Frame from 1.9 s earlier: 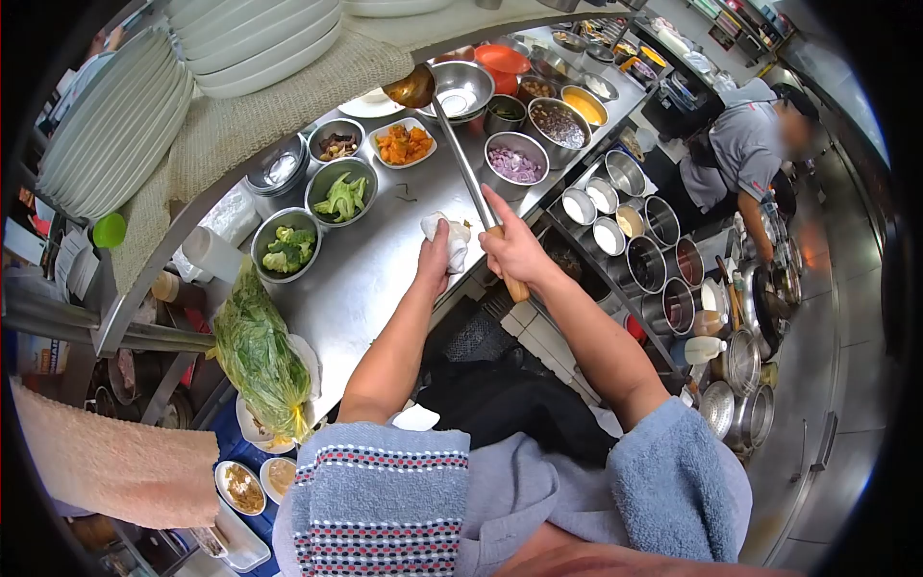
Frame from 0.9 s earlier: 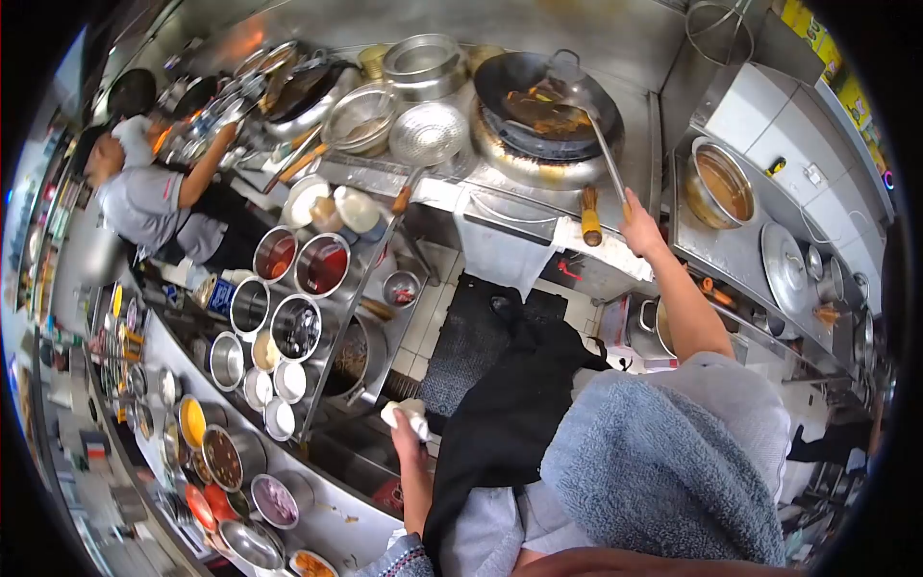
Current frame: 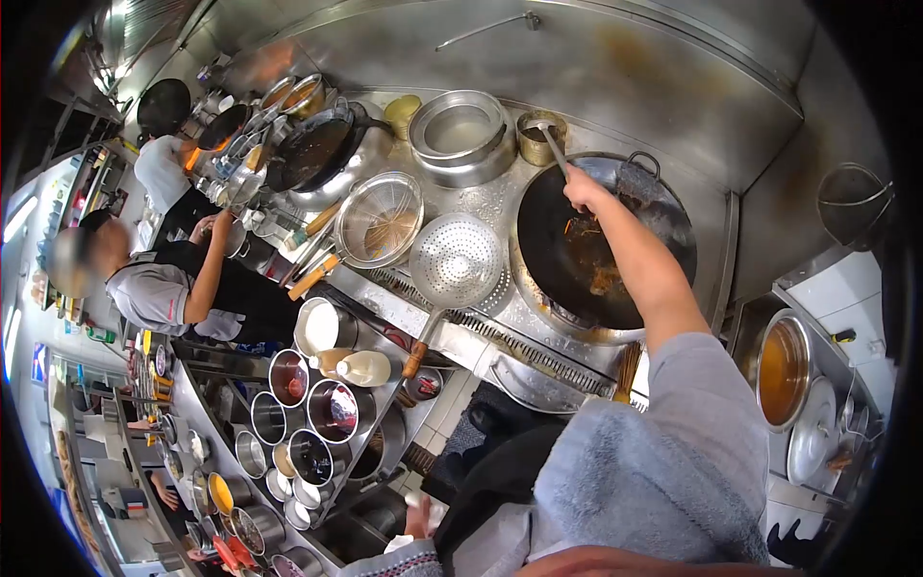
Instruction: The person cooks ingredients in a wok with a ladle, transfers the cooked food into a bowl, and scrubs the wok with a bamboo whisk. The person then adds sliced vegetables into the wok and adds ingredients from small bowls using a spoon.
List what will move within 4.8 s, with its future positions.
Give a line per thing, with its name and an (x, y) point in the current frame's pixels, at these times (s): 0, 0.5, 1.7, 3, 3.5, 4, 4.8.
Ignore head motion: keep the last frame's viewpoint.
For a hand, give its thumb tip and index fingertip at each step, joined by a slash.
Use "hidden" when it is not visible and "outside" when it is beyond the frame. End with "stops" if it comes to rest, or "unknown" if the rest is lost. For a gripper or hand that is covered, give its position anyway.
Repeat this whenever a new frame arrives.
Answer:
long steel ladle with wooden grip: (554, 147) (475, 126) (679, 286) (436, 64) (544, 116) (640, 147) (426, 149)
white cloth: (424, 506) hidden hidden (468, 348) stops
steel swivel faucet spout: (483, 27) (483, 27) (483, 27) (483, 27) (535, 37) (513, 57) (513, 57)
left hand: (429, 490)/(431, 494) (444, 427)/(441, 432) (493, 346)/(482, 314) (427, 342)/(428, 324) (448, 392)/(451, 380) (515, 410)/(520, 392) (418, 436)/(419, 428)
right hand: (568, 199)/(565, 182) (506, 185)/(502, 157) (689, 350)/(695, 320) (457, 130)/(458, 90) (579, 222)/(576, 167) (647, 269)/(663, 211) (427, 159)/(430, 156)

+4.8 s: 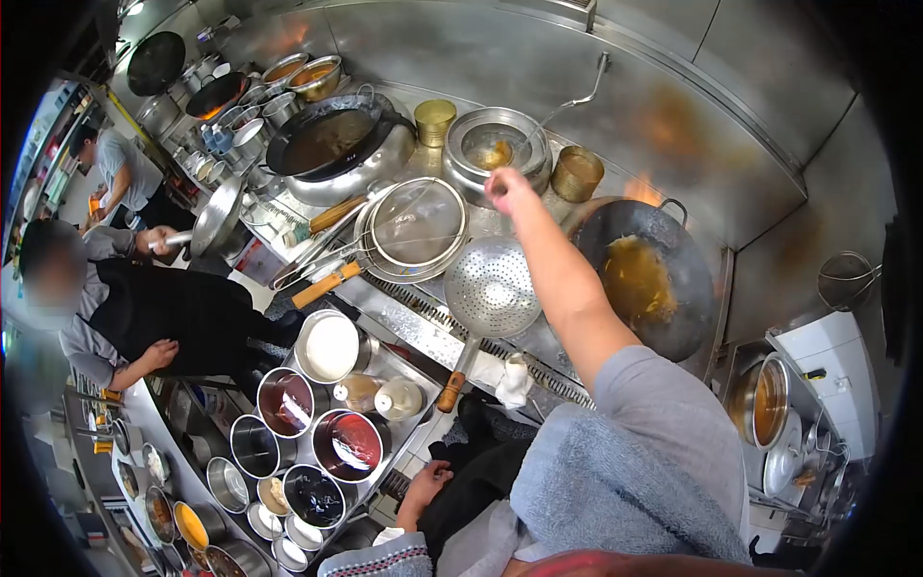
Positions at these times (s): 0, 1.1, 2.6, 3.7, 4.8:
long steel ladle with wooden grip: (498, 163) (623, 315) (594, 230) (587, 211) (600, 322)
bamboo wok whisk: (657, 435) (657, 435) (691, 292) (676, 294) (746, 269)
left hand: (453, 474)/(448, 464) (677, 368)/(692, 346) (687, 173)/(682, 192) (683, 140)/(680, 153) (669, 426)/(655, 416)
right hand: (497, 174)/(499, 172) (702, 395)/(688, 382) (698, 323)/(699, 316) (681, 318)/(678, 309) (737, 327)/(750, 286)

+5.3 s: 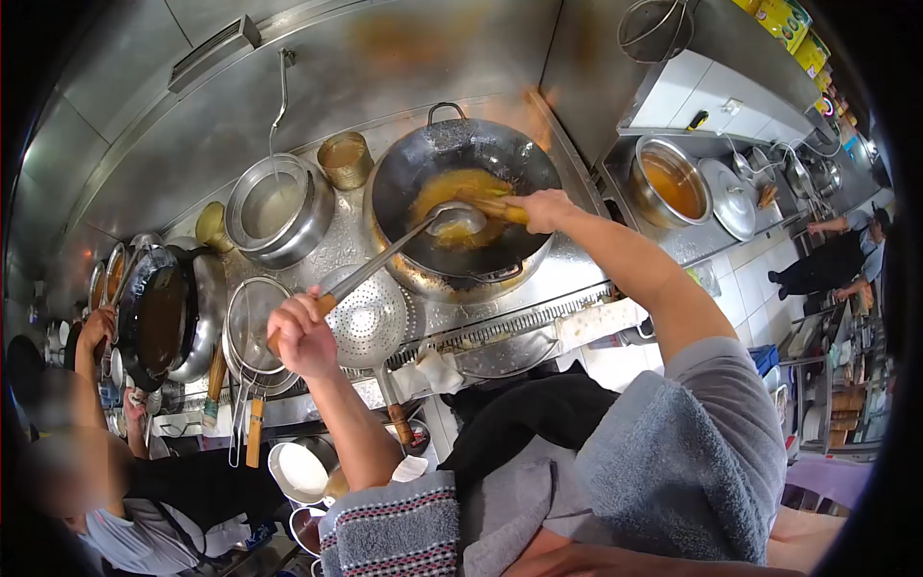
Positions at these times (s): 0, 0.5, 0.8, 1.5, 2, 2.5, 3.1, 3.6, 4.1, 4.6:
long steel ladle with wooden grip: (384, 257) (397, 246) (599, 167) (609, 282) (609, 270) stops
white cloth: (434, 369) (434, 369) (434, 369) (434, 369) (426, 367) (418, 451) (491, 315) (414, 274) (424, 273) (422, 273)
bamboo wok whisk: (498, 209) (566, 215) (667, 222) (686, 301) (611, 215) (498, 227) (483, 165) (511, 159) (524, 187) (500, 196)
left hand: (294, 329)/(306, 338) (310, 320)/(341, 328) (815, 233)/(814, 217) (651, 355)/(657, 349) (441, 373)/(409, 371) (422, 460)/(405, 441) (482, 307)/(492, 310) (428, 265)/(418, 263) (441, 261)/(405, 272) (440, 262)/(407, 272)
right hand: (535, 226)/(509, 194) (599, 258)/(588, 218) (674, 268)/(682, 226) (695, 330)/(692, 304) (611, 275)/(624, 234) (518, 221)/(504, 207) (492, 173)/(488, 164) (536, 165)/(527, 155) (548, 187)/(531, 174) (531, 198)/(522, 185)

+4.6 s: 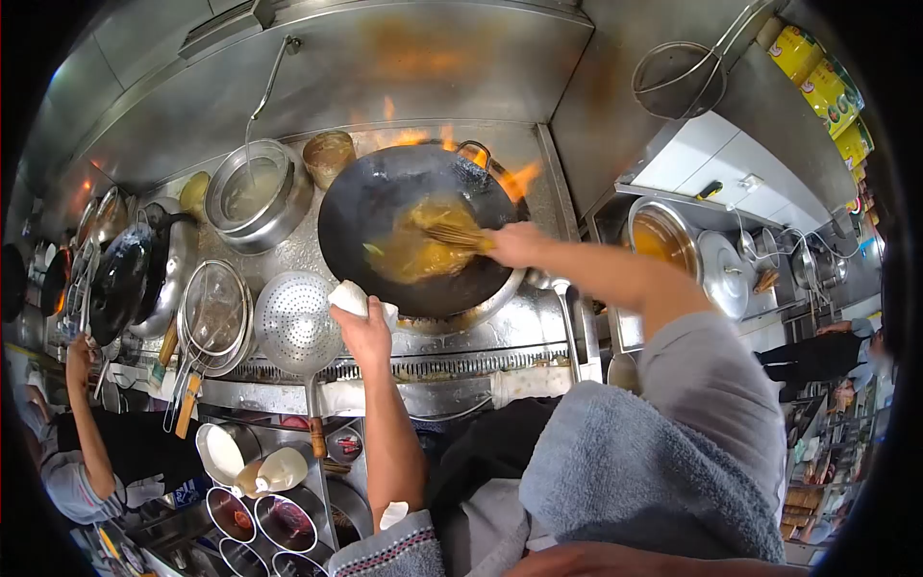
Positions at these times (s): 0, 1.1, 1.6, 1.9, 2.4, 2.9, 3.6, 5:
white cloth: (359, 303) hidden (306, 380) (346, 301) (346, 294) (340, 292) (337, 306) (354, 286)
bamboo wok whisk: (461, 238) (495, 256) (476, 255) (409, 205) (460, 270) (431, 237) (394, 259) (484, 193)
left hand: (372, 300)/(341, 301) (543, 386)/(538, 368) (315, 353)/(323, 354) (340, 286)/(324, 289) (358, 287)/(337, 281) (355, 290)/(328, 284) (358, 294)/(325, 293) (356, 288)/(354, 288)
right hand: (492, 248)/(488, 231) (367, 479)/(333, 468) (502, 271)/(497, 244) (427, 231)/(428, 207) (481, 259)/(464, 250) (451, 245)/(446, 230) (416, 267)/(414, 252) (508, 214)/(509, 199)

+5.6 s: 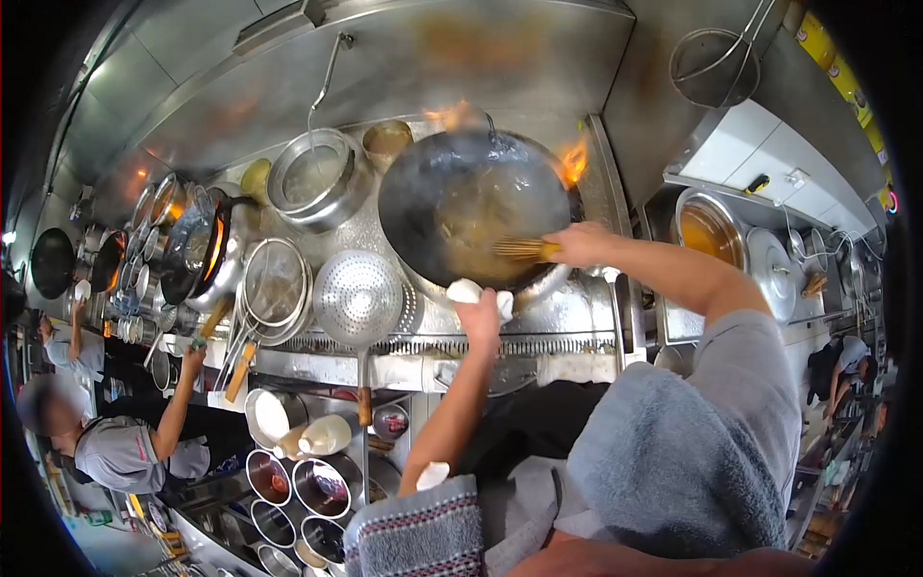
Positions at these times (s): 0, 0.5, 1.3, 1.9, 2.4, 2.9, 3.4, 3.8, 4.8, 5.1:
white cloth: (477, 297) (481, 295) (483, 297) (444, 292) (440, 289) (411, 278) (412, 274) (404, 268) (407, 277) (394, 296)
bamboo wok whisk: (529, 251) (478, 171) (453, 187) (538, 193) (446, 218) (459, 179) (514, 162) (486, 258) (494, 218) (605, 225)
left hand: (486, 290)/(471, 283) (494, 286)/(480, 284) (493, 289)/(479, 286) (453, 288)/(443, 280) (448, 287)/(433, 281) (418, 277)/(415, 269) (421, 271)/(397, 268) (413, 271)/(396, 265) (418, 277)/(414, 270) (405, 298)/(398, 289)
right hand: (550, 254)/(545, 237) (484, 201)/(489, 181) (466, 204)/(473, 201) (561, 209)/(563, 194) (470, 233)/(471, 215) (480, 207)/(481, 191) (527, 185)/(526, 173) (516, 257)/(505, 240) (506, 223)/(515, 223) (622, 240)/(612, 231)

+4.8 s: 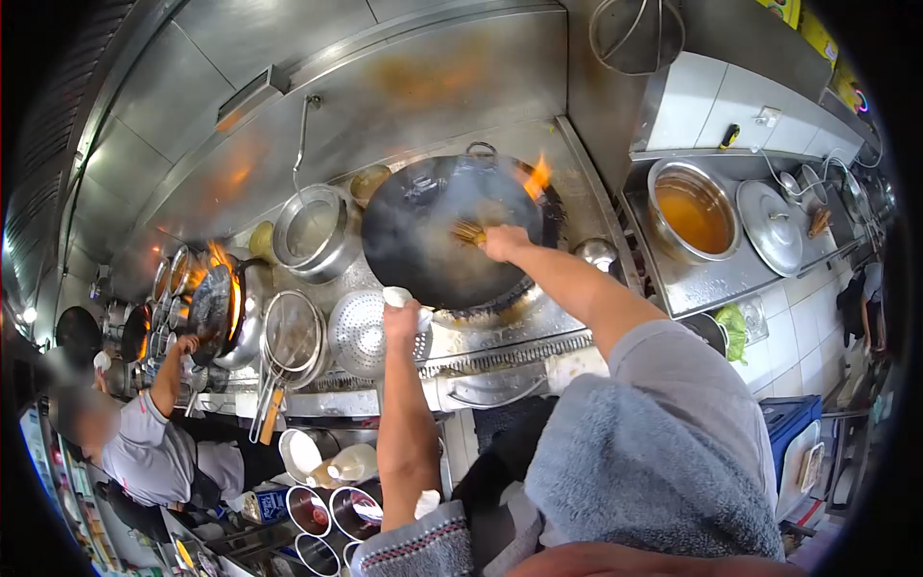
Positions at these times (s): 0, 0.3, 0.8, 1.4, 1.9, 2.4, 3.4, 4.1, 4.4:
white cloth: (404, 304) (390, 322) (403, 252) (377, 268) (465, 309) (414, 382) (427, 392) stops
bamboo wok whisk: (473, 235) (570, 216) (603, 272) (592, 251) (513, 113) (528, 167) (580, 252) (584, 340) (589, 356)
black wok with loop handles: (453, 232) (450, 249) (473, 216) (460, 216) (464, 230) stops
left hand: (413, 302)/(409, 297) (399, 321)/(393, 316) (414, 265)/(386, 246) (385, 278)/(375, 263) (470, 298)/(467, 302) (415, 375)/(415, 370) (512, 552)/(479, 552) outside outside
right hand: (484, 238)/(494, 236) (589, 226)/(580, 220) (614, 272)/(604, 277) (604, 254)/(590, 262) (519, 145)/(527, 128) (528, 194)/(530, 183) (578, 250)/(578, 245) (585, 339)/(586, 327) (588, 350)/(591, 342)

